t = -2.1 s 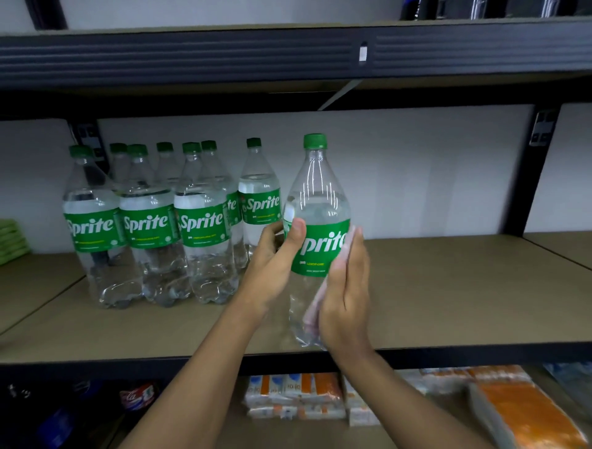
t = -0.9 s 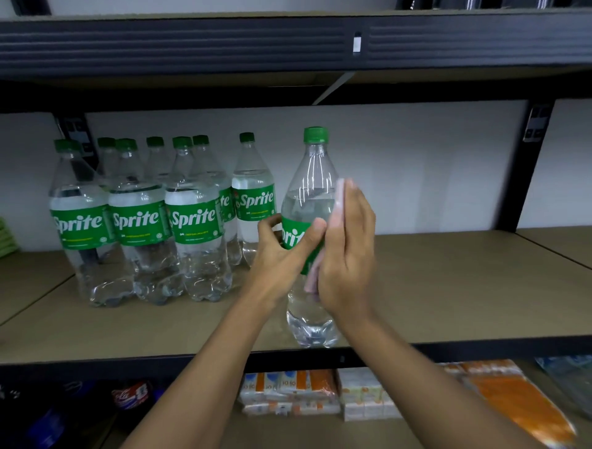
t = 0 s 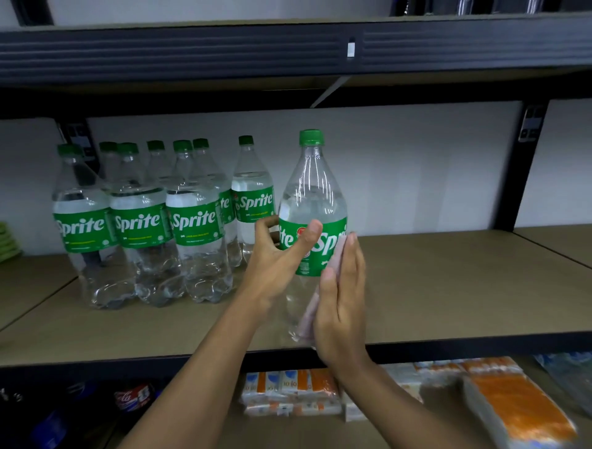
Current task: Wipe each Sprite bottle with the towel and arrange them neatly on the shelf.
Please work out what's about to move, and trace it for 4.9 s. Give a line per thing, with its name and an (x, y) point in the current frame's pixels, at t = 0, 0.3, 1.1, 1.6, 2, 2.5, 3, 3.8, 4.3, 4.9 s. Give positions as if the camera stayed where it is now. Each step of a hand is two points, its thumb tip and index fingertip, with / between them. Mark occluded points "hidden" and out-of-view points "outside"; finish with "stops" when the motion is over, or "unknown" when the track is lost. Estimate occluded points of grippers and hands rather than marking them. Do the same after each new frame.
Sprite bottle: (313, 243) (311, 244) (310, 243) (314, 248) (314, 250) (312, 243) (313, 242) (312, 239) (324, 213) (442, 204)
pink towel: (322, 287) (319, 215) (330, 252) (325, 184) (306, 183) (327, 269) (362, 320) (409, 329) stops
left hand: (327, 221)/(292, 216) (306, 212)/(302, 215) (302, 198)/(284, 187) (310, 201)/(300, 190) (307, 209)/(299, 191) (311, 205)/(293, 193) (312, 267)/(288, 232) (309, 306)/(279, 259) (332, 257)/(306, 230) (447, 242)/(418, 218)
right hand: (331, 268)/(348, 232) (333, 179)/(331, 151) (342, 227)/(349, 197) (336, 141)/(339, 109) (302, 133)/(286, 134) (344, 247)/(354, 217) (361, 278)/(356, 260) (320, 304)/(344, 251) (329, 258)/(350, 224) (448, 245)/(465, 224)

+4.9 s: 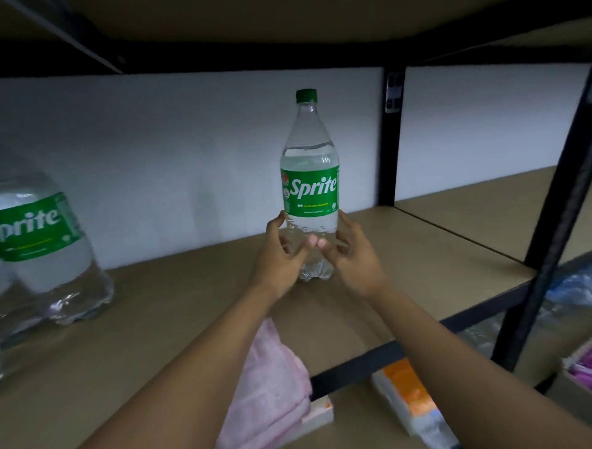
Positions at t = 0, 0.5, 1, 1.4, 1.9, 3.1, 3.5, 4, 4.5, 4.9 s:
Sprite bottle: (311, 190) (378, 168) (387, 165) (382, 168) stops
Sprite bottle: (32, 225) (32, 225) (32, 225) (32, 225) (32, 225) (46, 251) (39, 280) (34, 297) (27, 300) (4, 305)
pink towel: (266, 389) (266, 389) (266, 389) (266, 389) (266, 389) (266, 389) (266, 389) (246, 398) (249, 385) outside
left hand: (317, 237)/(287, 212) (382, 208)/(353, 190) (378, 215)/(348, 200) (249, 262)/(236, 255) (20, 321)/(11, 309) (61, 330)/outside (34, 393)/outside (18, 414)/outside outside outside/(1, 261)
right hand: (317, 242)/(335, 211) (386, 216)/(396, 197) (394, 216)/(406, 200) (282, 283)/(282, 273) (83, 311)/(83, 306) (72, 331)/(111, 277) (79, 378)/(123, 302) (177, 363)/(187, 335) (209, 338)/(202, 325) outside

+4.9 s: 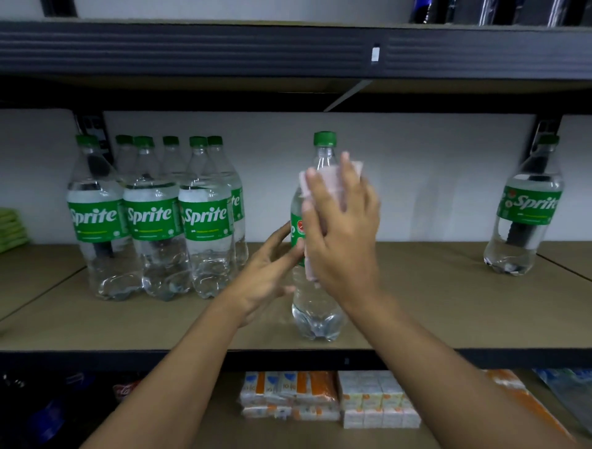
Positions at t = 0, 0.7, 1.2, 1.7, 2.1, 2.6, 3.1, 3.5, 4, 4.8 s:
Sprite bottle: (319, 238) (321, 237) (318, 237) (318, 241) (317, 241) (314, 242) (314, 241) (314, 242) (313, 243) (307, 242)
pink towel: (328, 208) (335, 230) (326, 201) (328, 240) (325, 295) (322, 231) (321, 215) (324, 295) (329, 251) (319, 293)
left hand: (309, 243)/(299, 218) (316, 242)/(300, 225) (309, 227)/(305, 225) (312, 228)/(306, 231) (319, 233)/(306, 229) (302, 228)/(299, 236) (303, 222)/(297, 227) (305, 228)/(298, 233) (304, 226)/(299, 228) (311, 236)/(295, 232)
right hand: (310, 201)/(313, 167) (324, 228)/(336, 194) (323, 186)/(326, 154) (344, 208)/(351, 175) (333, 276)/(351, 242) (338, 203)/(343, 173) (335, 180)/(336, 152) (332, 277)/(350, 244) (340, 228)/(350, 198) (328, 273)/(343, 237)

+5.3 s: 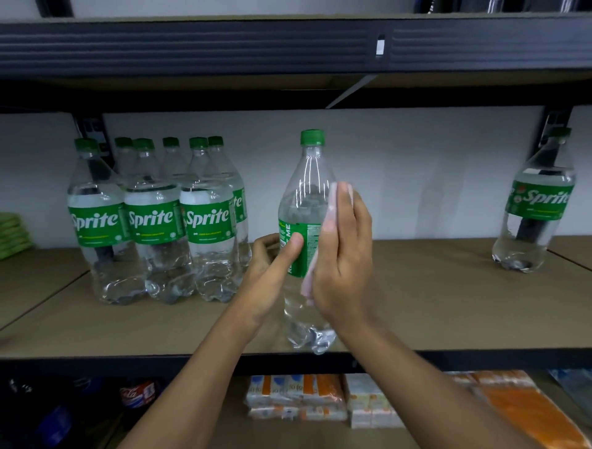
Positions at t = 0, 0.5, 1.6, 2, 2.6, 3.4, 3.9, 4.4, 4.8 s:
pink towel: (319, 243) (320, 219) (321, 295) (314, 219) (320, 221) (313, 226) (316, 236) (319, 312) (318, 229)
left hand: (303, 234)/(288, 233) (306, 230)/(306, 236) (315, 237)/(293, 236) (298, 221)/(298, 234) (297, 229)/(300, 237) (302, 244)/(304, 237) (304, 241)/(293, 239) (308, 240)/(293, 235) (293, 227)/(292, 222)
right hand: (334, 220)/(343, 186) (334, 185)/(334, 155) (333, 274)/(349, 238) (325, 188)/(328, 156) (335, 183)/(332, 154) (325, 195)/(325, 160) (329, 203)/(335, 168) (328, 290)/(345, 253) (335, 197)/(336, 168)

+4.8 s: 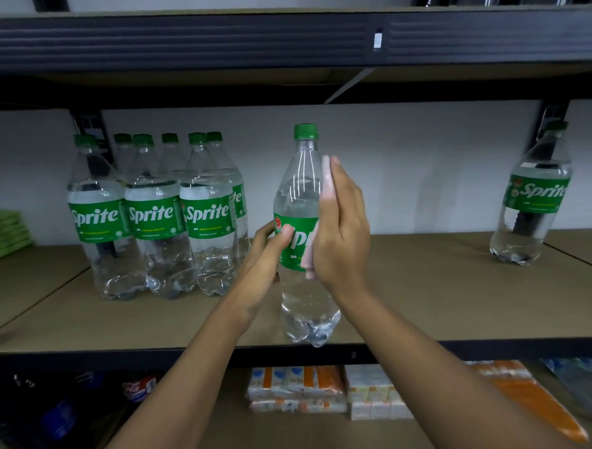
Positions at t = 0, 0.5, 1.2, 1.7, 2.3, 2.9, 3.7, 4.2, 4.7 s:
Sprite bottle: (307, 239) (309, 242) (311, 242) (308, 240) (306, 238) (308, 238) (301, 224) (360, 208) (493, 209)
pink towel: (317, 222) (323, 230) (310, 170) (318, 265) (323, 303) (393, 324) (403, 321) stops
left hand: (293, 220)/(292, 217) (296, 220)/(299, 219) (296, 222)/(299, 220) (297, 217)/(300, 218) (293, 223)/(295, 222) (295, 256)/(288, 232) (307, 264)/(289, 236) (362, 243)/(344, 216) (497, 245)/(475, 219)
right hand: (334, 190)/(335, 162) (340, 191)/(346, 162) (310, 121)/(295, 120) (331, 250)/(350, 212) (333, 274)/(347, 241) (366, 303)/(362, 293) (319, 272)/(333, 235) (372, 244)/(382, 219) (517, 254)/(533, 230)

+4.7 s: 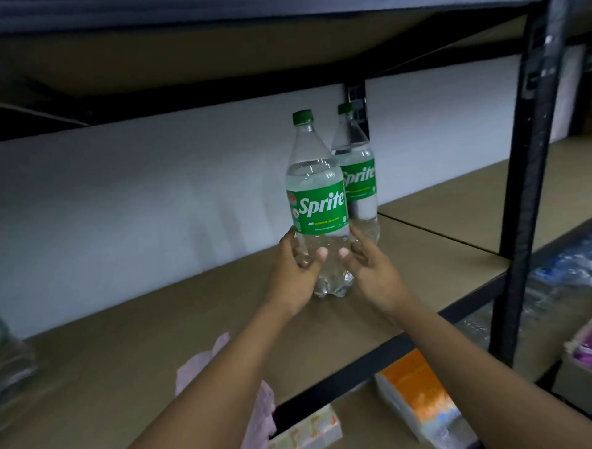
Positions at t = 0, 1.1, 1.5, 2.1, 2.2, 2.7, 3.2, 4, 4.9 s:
Sprite bottle: (317, 206) (389, 186) (380, 189) stops
pink towel: (227, 393) (227, 393) (227, 393) (227, 393) (227, 393) (227, 393) (227, 393) (227, 403) outside
left hand: (323, 249)/(300, 224) (388, 235)/(357, 219) (218, 321)/(206, 301) outside outside outside outside outside outside
right hand: (344, 252)/(352, 221) (418, 231)/(429, 214) (265, 305)/(261, 283) outside outside outside (38, 423)/(82, 342) (168, 394)/(182, 373) outside

